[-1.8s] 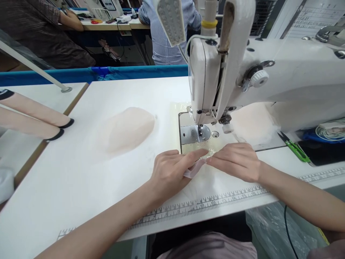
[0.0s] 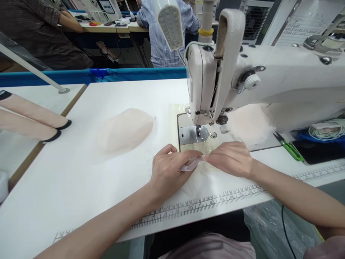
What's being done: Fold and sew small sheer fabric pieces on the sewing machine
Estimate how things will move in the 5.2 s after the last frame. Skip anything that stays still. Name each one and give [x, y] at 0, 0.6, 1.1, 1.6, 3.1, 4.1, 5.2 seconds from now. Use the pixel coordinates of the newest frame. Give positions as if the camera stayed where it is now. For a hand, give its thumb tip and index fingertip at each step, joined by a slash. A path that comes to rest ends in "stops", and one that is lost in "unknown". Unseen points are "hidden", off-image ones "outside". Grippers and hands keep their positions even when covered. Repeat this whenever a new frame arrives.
small sheer pale pink fabric piece: [191, 165] [193, 153] [193, 152] [194, 149] [194, 148] stops
left hand: [198, 157]/[202, 156] [196, 155]/[194, 143] [201, 162]/[202, 152] [202, 157]/[203, 144] stops
right hand: [209, 159]/[206, 162] [203, 148]/[202, 151] [204, 143]/[204, 146] [212, 147]/[205, 144] [217, 139]/[207, 132] [203, 136]/[203, 134] [210, 146]/[201, 142]

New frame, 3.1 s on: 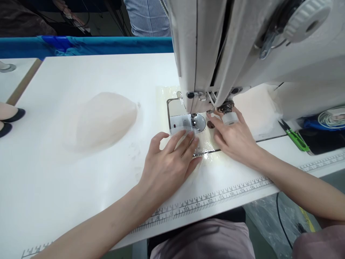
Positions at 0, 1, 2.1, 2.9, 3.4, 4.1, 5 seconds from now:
small sheer pale pink fabric piece: [189, 142] [189, 138] [189, 139] [191, 137] [191, 135] [191, 134] [193, 139]
left hand: [199, 153]/[200, 140] [199, 153]/[198, 140] [198, 151]/[198, 138] [198, 145]/[200, 133] [197, 146]/[201, 133] [197, 146]/[199, 134] [196, 142]/[195, 146]
right hand: [216, 130]/[204, 122] [199, 126]/[199, 124] [208, 140]/[197, 135] [210, 133]/[203, 127] [211, 133]/[203, 128] [212, 133]/[202, 127] [204, 134]/[202, 135]

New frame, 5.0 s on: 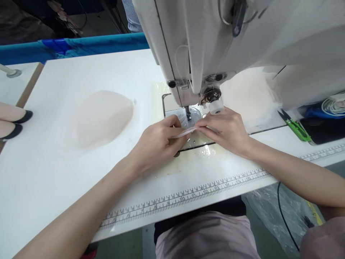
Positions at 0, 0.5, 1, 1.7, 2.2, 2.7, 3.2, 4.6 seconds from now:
small sheer pale pink fabric piece: [187, 132] [187, 130] [186, 125] [187, 121] stops
left hand: [189, 135]/[189, 140] [188, 147]/[196, 138] [186, 137]/[194, 128] [184, 138]/[192, 129] [184, 136]/[193, 127] [184, 132]/[191, 124] [193, 143]/[184, 117] [179, 137]/[192, 124]
right hand: [197, 127]/[196, 128] [201, 135]/[199, 139] [202, 125]/[199, 131] [202, 126]/[193, 126] [205, 124]/[193, 123] [206, 123]/[192, 119] [208, 121]/[195, 122] [198, 126]/[194, 118]

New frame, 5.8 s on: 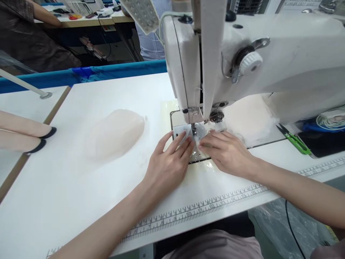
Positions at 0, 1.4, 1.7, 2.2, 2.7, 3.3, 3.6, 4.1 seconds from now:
small sheer pale pink fabric piece: [195, 141] [194, 140] [194, 137] [193, 135] [191, 132] [195, 158] [174, 165] outside
left hand: [187, 153]/[196, 143] [189, 152]/[198, 141] [188, 148]/[196, 138] [189, 144]/[194, 131] [189, 143]/[191, 129] [189, 157]/[190, 160] [174, 169]/[170, 165] unknown
right hand: [208, 146]/[200, 149] [210, 144]/[200, 147] [209, 142]/[200, 144] [210, 138]/[198, 137] [211, 136]/[201, 133] [209, 170]/[197, 149] [202, 177]/[192, 166] [165, 177]/[161, 194]

